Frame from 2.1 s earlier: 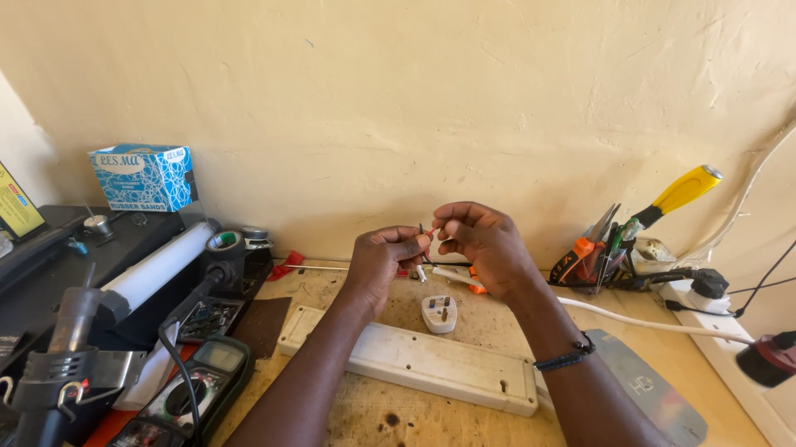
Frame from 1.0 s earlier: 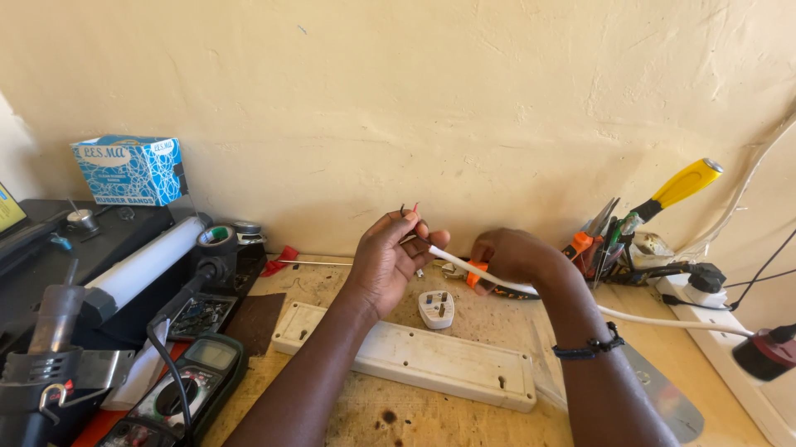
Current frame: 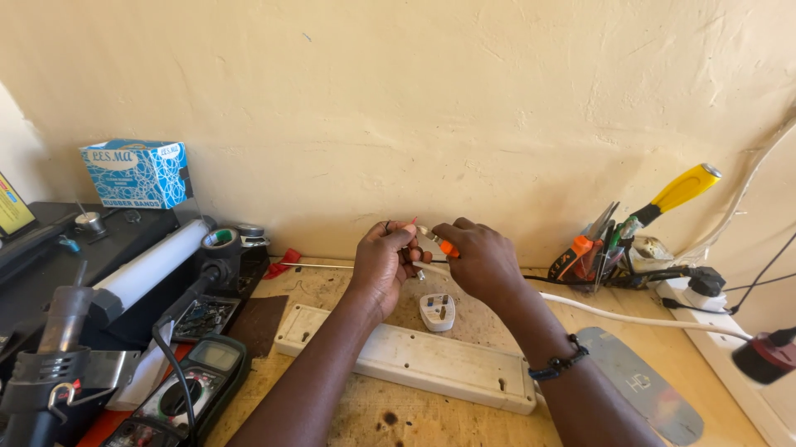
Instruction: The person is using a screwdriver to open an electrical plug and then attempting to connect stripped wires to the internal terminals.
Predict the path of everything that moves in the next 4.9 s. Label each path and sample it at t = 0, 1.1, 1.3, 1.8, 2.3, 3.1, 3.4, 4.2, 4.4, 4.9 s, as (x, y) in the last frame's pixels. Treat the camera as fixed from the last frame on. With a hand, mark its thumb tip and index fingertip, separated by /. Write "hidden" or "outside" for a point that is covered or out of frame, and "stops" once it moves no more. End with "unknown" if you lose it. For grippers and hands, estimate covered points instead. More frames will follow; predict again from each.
white power cable with stripped wires: (552, 298) (546, 311) (547, 318) (548, 317) (549, 320) (555, 321) (554, 322) (557, 322) (557, 322) (558, 310)
left hand: (415, 228)/(409, 229) (431, 241)/(429, 242) (433, 243)/(433, 247) (432, 240)/(430, 249) (434, 242)/(432, 250) (432, 242)/(431, 250) (432, 242)/(432, 251) (433, 241)/(431, 252) (431, 240)/(428, 252) (428, 234)/(429, 240)
right hand: (453, 254)/(438, 240) (440, 250)/(451, 245) (444, 253)/(450, 247) (442, 257)/(446, 251) (443, 255)/(444, 251) (442, 253)/(444, 255) (445, 255)/(446, 255) (446, 252)/(443, 250) (444, 253)/(441, 250) (448, 256)/(440, 241)

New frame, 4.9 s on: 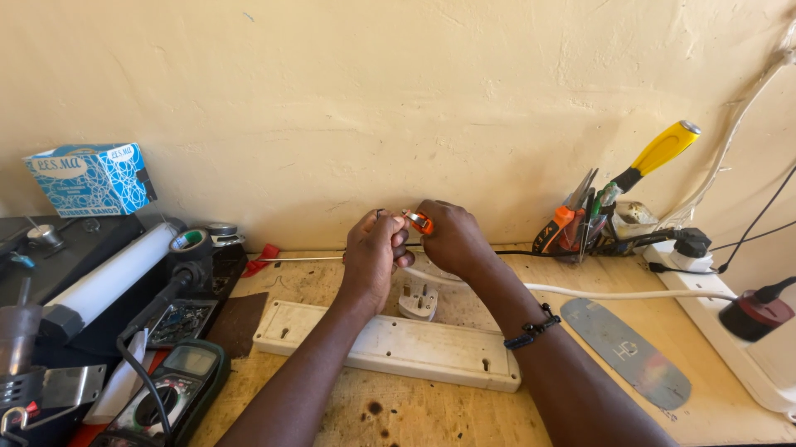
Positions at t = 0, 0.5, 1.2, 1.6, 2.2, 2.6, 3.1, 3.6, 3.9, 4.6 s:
white power cable with stripped wires: (539, 287) (533, 285) (544, 301) (559, 304) (490, 295) (487, 283) (485, 277) (499, 271) (500, 290) (484, 274)
orange and black cutting pliers: (423, 223) (418, 224) (431, 223) (435, 221) (443, 226) (443, 255) (466, 265) (466, 265) (453, 263) (444, 213)
white three-pin plug: (418, 302) (418, 302) (418, 302) (418, 302) (429, 301) (436, 292) (423, 282) stops
left hand: (402, 219)/(403, 225) (402, 219)/(398, 225) (418, 227)/(417, 233) (419, 225)/(420, 235) (418, 242)/(412, 244) (414, 218)/(416, 217) (410, 220)/(414, 223) (404, 216)/(410, 216) (394, 210)/(410, 214) (408, 217)/(393, 218)
right hand: (428, 239)/(420, 224) (434, 236)/(422, 227) (431, 233)/(428, 233) (432, 228)/(427, 232) (443, 240)/(452, 234) (455, 267)/(453, 257) (410, 217)/(409, 204) (450, 212)/(446, 208) (468, 276)/(444, 246) (455, 229)/(447, 215)

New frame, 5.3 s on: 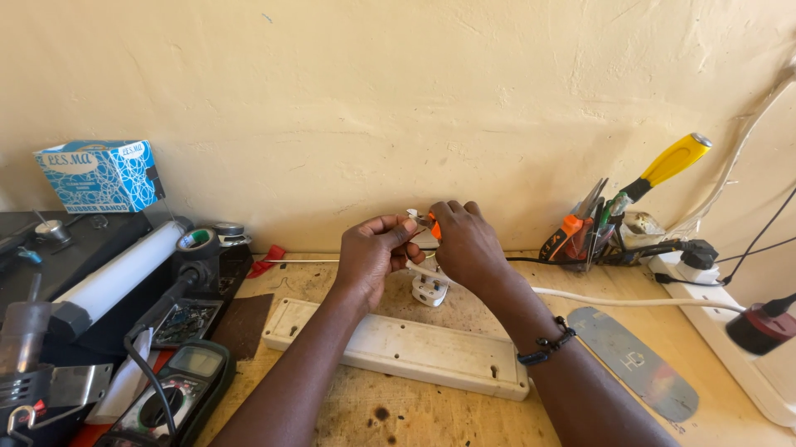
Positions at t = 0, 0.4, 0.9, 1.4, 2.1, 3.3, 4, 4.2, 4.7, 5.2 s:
white power cable with stripped wires: (545, 291) (545, 298) (569, 318) (553, 311) (563, 317) (500, 295) (502, 304) (501, 305) (501, 298) (580, 298)
orange and black cutting pliers: (433, 226) (446, 228) (443, 234) (448, 232) (445, 235) (463, 266) (468, 297) stops
left hand: (416, 222)/(414, 222) (428, 226)/(425, 226) (430, 241)/(423, 246) (430, 229)/(433, 248) (433, 233)/(428, 247) (418, 238)/(433, 228) (431, 239)/(433, 229) (429, 235)/(431, 228) (420, 236)/(426, 233) (403, 228)/(406, 225)
right hand: (447, 241)/(436, 227) (444, 233)/(452, 234) (438, 247)/(437, 248) (437, 235)/(436, 244) (438, 235)/(433, 243) (473, 279)/(472, 273) (436, 221)/(435, 220) (438, 215)/(436, 214) (428, 224)/(422, 219) (422, 225)/(419, 236)

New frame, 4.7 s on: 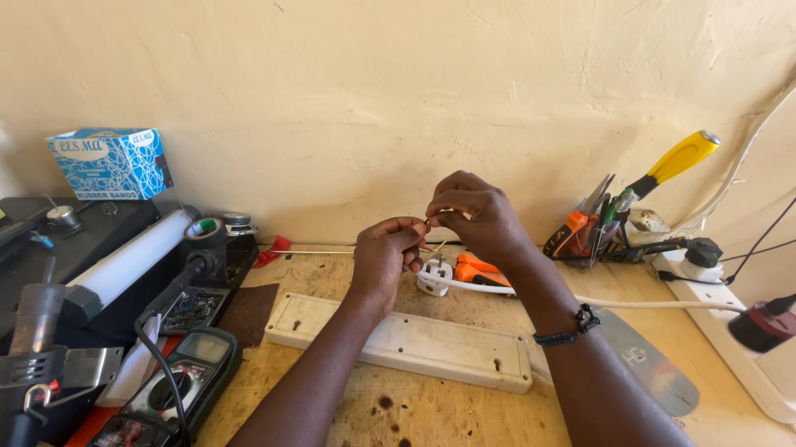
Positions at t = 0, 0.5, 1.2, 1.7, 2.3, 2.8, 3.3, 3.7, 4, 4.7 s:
white power cable with stripped wires: (502, 291) (581, 291) (558, 286) (543, 282) (573, 292) (546, 284) (505, 278) (515, 280) (513, 288) (559, 291)
orange and black cutting pliers: (476, 271) (476, 271) (476, 271) (476, 271) (476, 271) (476, 271) (476, 271) (476, 271) (470, 269) (436, 223)
left hand: (423, 228)/(429, 225) (407, 220)/(409, 217) (406, 221)/(408, 219) (398, 217)/(402, 214) (403, 221)/(407, 215) (403, 219)/(407, 214) (406, 221)/(410, 217) (401, 221)/(404, 216) (390, 211)/(395, 208) (395, 212)/(398, 216)
right hand: (432, 217)/(425, 211) (425, 217)/(422, 228) (418, 226)/(415, 234) (418, 217)/(416, 204) (420, 223)/(417, 227) (417, 224)/(417, 209) (457, 190)/(452, 186) (469, 191)/(467, 188) (475, 277)/(465, 247) (444, 236)/(439, 218)

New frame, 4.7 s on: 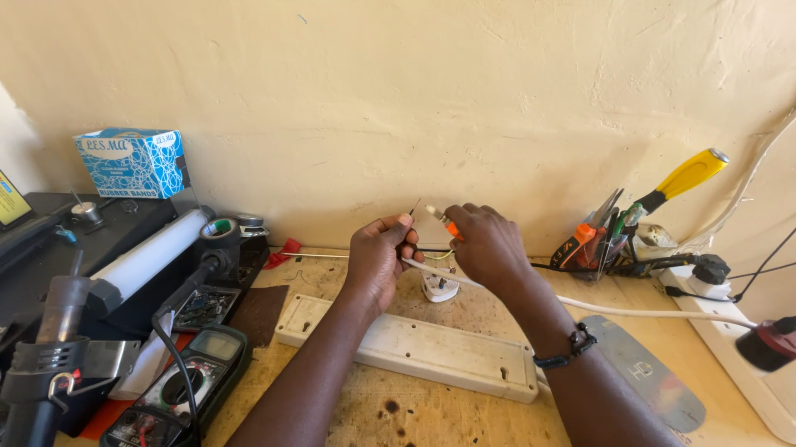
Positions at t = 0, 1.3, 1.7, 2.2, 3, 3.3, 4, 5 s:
white power cable with stripped wires: (567, 300) (548, 296) (555, 305) (562, 312) (503, 290) (511, 299) (507, 294) (558, 297)
orange and black cutting pliers: (453, 228) (437, 233) (447, 236) (453, 238) (474, 255) (526, 281) stops
left hand: (407, 218)/(410, 221) (412, 218)/(414, 219) (426, 218)/(427, 222) (435, 221)/(433, 227) (417, 221)/(420, 216) (428, 228)/(431, 222) (419, 229)/(421, 226) (410, 220)/(416, 220)
right hand: (454, 243)/(449, 225) (442, 237)/(431, 229) (439, 243)/(440, 231) (445, 246)/(443, 235) (469, 273)/(472, 255) (439, 228)/(440, 201) (454, 216)/(447, 213) (446, 215)/(435, 205)

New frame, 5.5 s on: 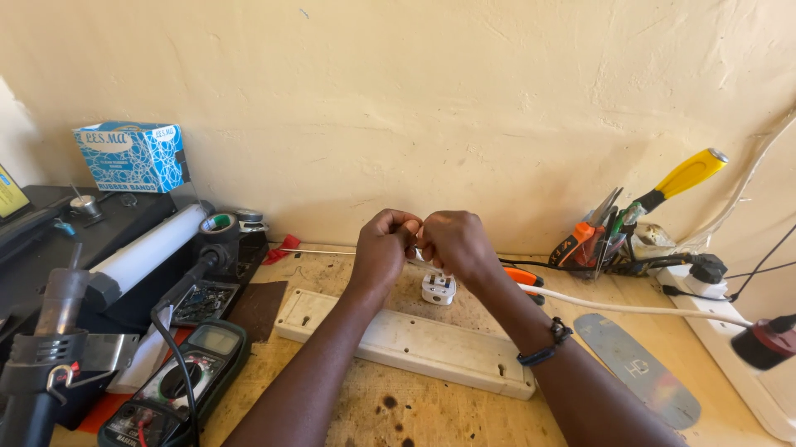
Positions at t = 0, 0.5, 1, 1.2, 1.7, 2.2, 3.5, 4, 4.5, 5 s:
white power cable with stripped wires: (545, 293) (552, 294) (547, 293) (547, 294) (549, 293) (572, 295) (551, 290) (563, 293) (560, 293) (567, 294)
right hand: (426, 225)/(420, 245) (425, 231)/(416, 205) (429, 212)/(427, 231) (436, 200)/(431, 230) (423, 213)/(421, 217) (433, 225)/(426, 232) (422, 218)/(421, 216) (434, 220)/(429, 220) (431, 219)/(433, 221) (428, 226)/(426, 222)

